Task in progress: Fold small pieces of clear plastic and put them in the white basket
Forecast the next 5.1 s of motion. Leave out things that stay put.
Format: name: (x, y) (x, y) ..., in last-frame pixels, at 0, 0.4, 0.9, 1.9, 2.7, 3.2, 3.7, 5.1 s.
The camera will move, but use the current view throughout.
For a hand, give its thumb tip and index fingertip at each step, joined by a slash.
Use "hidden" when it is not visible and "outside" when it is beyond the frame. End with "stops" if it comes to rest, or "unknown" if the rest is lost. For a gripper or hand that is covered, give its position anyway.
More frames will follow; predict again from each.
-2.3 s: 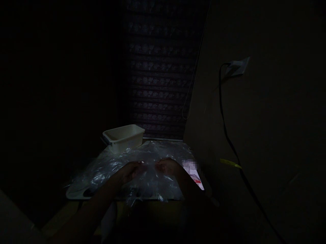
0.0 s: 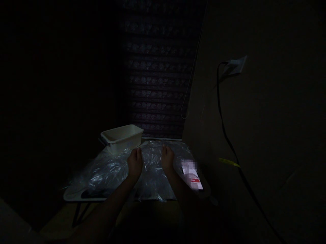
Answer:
left hand: (140, 150)/(142, 156) (139, 148)/(141, 151) (149, 152)/(149, 153) (148, 153)/(147, 156) (148, 154)/(148, 153) (149, 156)/(149, 157) (146, 154)/(146, 155) (151, 156)/(149, 152)
right hand: (164, 146)/(162, 152) (165, 146)/(162, 151) (153, 156)/(151, 153) (154, 151)/(155, 153) (154, 154)/(155, 155) (155, 153)/(156, 155) (155, 156)/(157, 157) (160, 146)/(163, 153)

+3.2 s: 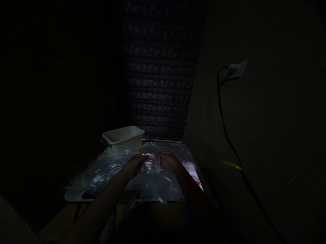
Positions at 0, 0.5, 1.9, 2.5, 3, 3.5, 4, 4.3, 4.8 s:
small clear plastic piece: (151, 161) (152, 160) (154, 155) (157, 153) (157, 153) (156, 154) (153, 155) stops
left hand: (150, 157)/(151, 158) (148, 155)/(147, 156) (152, 157)/(150, 154) (156, 160)/(153, 161) (158, 162)/(154, 163) (157, 161)/(153, 163) (147, 148)/(148, 156) stops
right hand: (156, 155)/(157, 157) (157, 157)/(158, 158) (162, 147)/(164, 154) (167, 145)/(166, 151) (166, 145)/(165, 151) (165, 145)/(166, 153) (162, 146)/(160, 153) (162, 147)/(160, 154) (161, 147)/(157, 152)

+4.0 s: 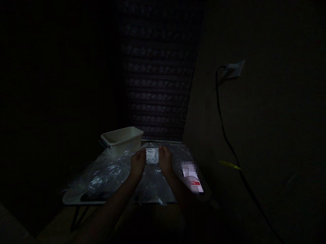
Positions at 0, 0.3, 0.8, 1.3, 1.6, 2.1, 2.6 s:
small clear plastic piece: (152, 156) (153, 156) (151, 156) (151, 155) (151, 158) (149, 157) (150, 162)
right hand: (161, 147)/(159, 154) (161, 148)/(159, 155) (160, 148)/(156, 152) (160, 147)/(156, 150) (157, 149)/(158, 156) (154, 156)/(155, 159) (151, 158)/(152, 159)

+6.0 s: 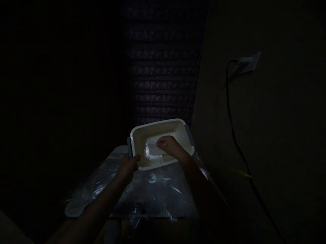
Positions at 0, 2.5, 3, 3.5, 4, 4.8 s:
white plastic basket: (161, 144) (128, 146) stops
small clear plastic piece: hidden hidden (155, 156) (159, 150) (156, 154) (152, 163)
left hand: (140, 156)/(139, 154) (113, 144)/(103, 142) (144, 154)/(148, 151) (154, 149)/(155, 151) (147, 148)/(146, 149) (144, 164)/(143, 158)
right hand: (158, 144)/(156, 146) (169, 164)/(165, 155) (161, 155)/(159, 157) (165, 141)/(163, 144) (167, 153)/(164, 149) (159, 176)/(157, 155)

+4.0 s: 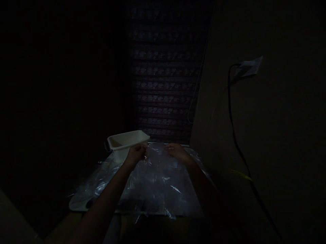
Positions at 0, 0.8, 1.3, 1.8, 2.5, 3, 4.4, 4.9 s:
small clear plastic piece: (156, 153) (152, 163) (152, 159) (152, 161) (154, 161) (158, 166) (161, 164) (163, 154)
left hand: (148, 148)/(147, 149) (145, 163)/(143, 157) (143, 155)/(142, 156) (145, 160)/(143, 158) (143, 160)/(142, 160) (144, 163)/(143, 160) (144, 160)/(141, 157) (152, 161)/(151, 150)
right hand: (167, 153)/(165, 149) (158, 175)/(157, 155) (162, 159)/(159, 153) (159, 167)/(157, 152) (164, 156)/(165, 160) unknown

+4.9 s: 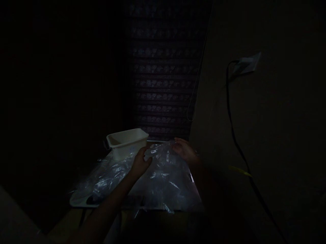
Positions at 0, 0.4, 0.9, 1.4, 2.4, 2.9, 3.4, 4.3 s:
small clear plastic piece: (162, 151) (168, 139) (154, 148) (149, 165) (135, 167) (137, 171) (137, 170) (136, 175)
left hand: (151, 158)/(150, 148) (161, 158)/(159, 144) (139, 152)/(139, 150) (135, 166)/(135, 162) (126, 180)/(128, 170) (124, 186)/(131, 179) (129, 182)/(128, 183) (132, 189)/(128, 191)
right hand: (176, 141)/(177, 139) (174, 135)/(175, 133) (166, 143)/(165, 143) (162, 157)/(162, 158) (143, 156)/(143, 154) (146, 159)/(145, 156) (147, 158)/(145, 154) (139, 164)/(133, 164)

